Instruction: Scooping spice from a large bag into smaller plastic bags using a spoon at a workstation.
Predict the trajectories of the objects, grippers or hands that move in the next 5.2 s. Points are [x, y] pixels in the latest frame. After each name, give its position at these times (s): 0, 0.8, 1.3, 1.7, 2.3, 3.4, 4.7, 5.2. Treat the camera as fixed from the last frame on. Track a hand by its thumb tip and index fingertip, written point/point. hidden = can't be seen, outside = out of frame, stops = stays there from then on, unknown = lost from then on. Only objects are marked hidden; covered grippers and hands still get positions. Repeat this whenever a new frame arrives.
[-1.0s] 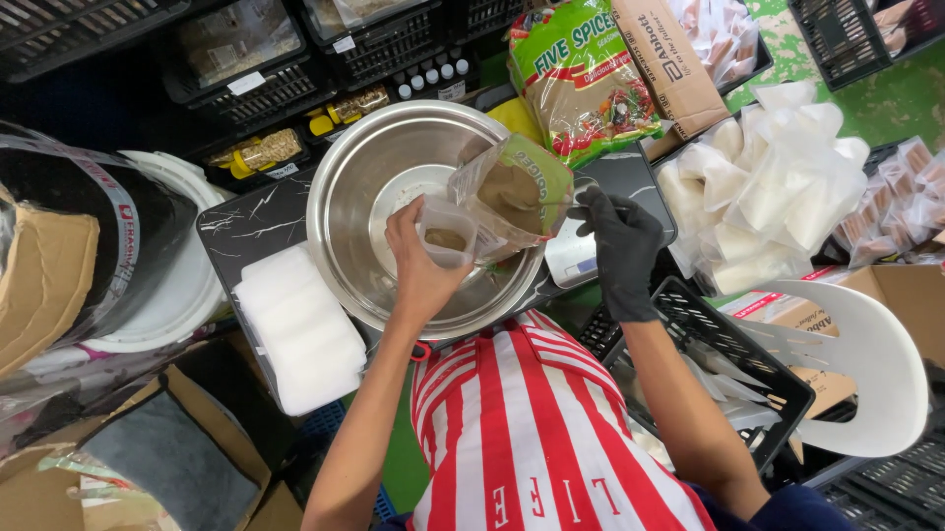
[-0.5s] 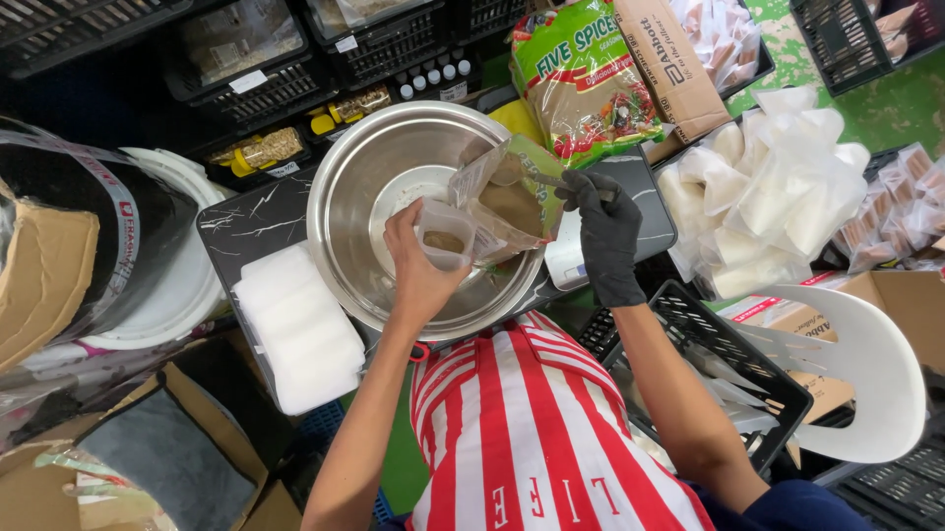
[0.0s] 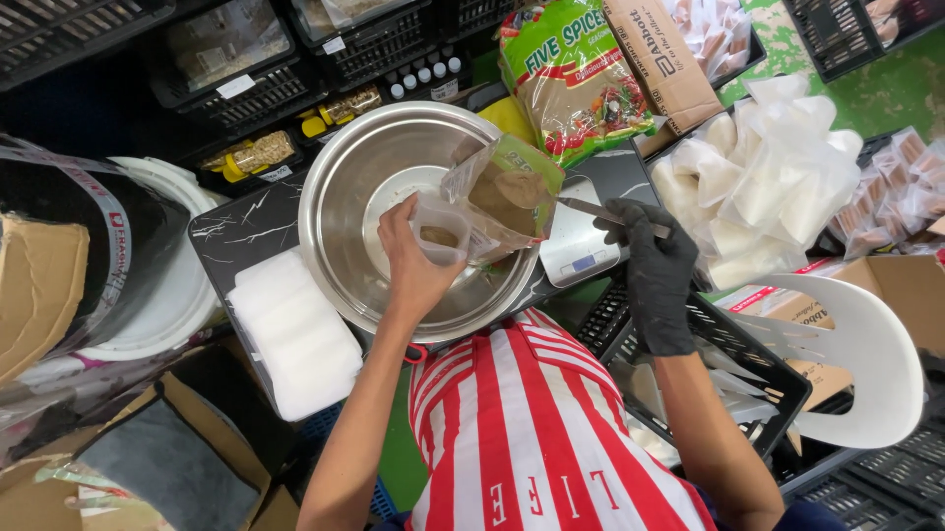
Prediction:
small clear plastic pouch of spice: [440, 233] [447, 241] [566, 299] [619, 231] [608, 233] [597, 291] [416, 229] [443, 237]
metal spoon: [582, 205] [508, 302] [635, 199] [724, 187] [688, 196] [670, 202] [565, 203] [573, 236]
left hand: [462, 259]/[416, 195] [464, 268]/[422, 197] [591, 332]/[562, 232] [628, 256]/[611, 189] [591, 289]/[565, 210] [613, 322]/[593, 241] [451, 241]/[371, 196] [461, 263]/[416, 194]
right hand: [626, 201]/[613, 197] [533, 304]/[534, 301] [679, 228]/[666, 214] [800, 207]/[773, 192] [773, 206]/[739, 203] [730, 202]/[708, 202] [601, 209]/[590, 206] [618, 238]/[605, 238]

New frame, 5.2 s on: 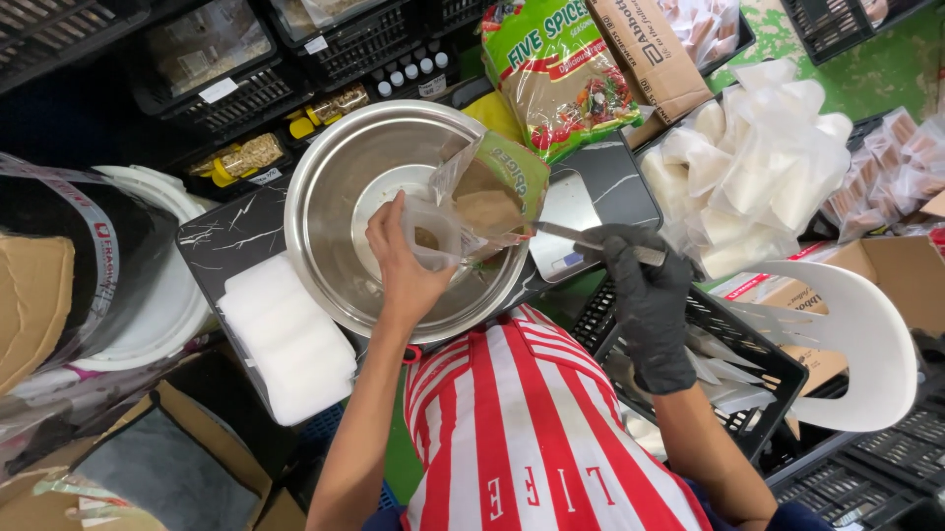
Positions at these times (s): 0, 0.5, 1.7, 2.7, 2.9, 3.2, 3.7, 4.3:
small clear plastic pouch of spice: [430, 235] [427, 236] [597, 239] [584, 247] [595, 247] [602, 258] [457, 306] [399, 266]
metal spoon: [558, 230] [481, 276] [584, 189] [527, 180] [544, 175] [577, 163] [549, 213] [530, 183]
left hand: [449, 260]/[400, 192] [453, 258]/[393, 190] [637, 280]/[582, 181] [601, 270]/[563, 181] [622, 249]/[575, 168] [602, 282]/[603, 213] [506, 319]/[435, 257] [447, 276]/[368, 218]
right hand: [603, 231]/[590, 231] [513, 301]/[500, 300] [610, 216]/[603, 205] [551, 196]/[556, 185] [561, 182]/[565, 172] [580, 157]/[592, 148] [575, 197]/[572, 198] [555, 181]/[550, 173]

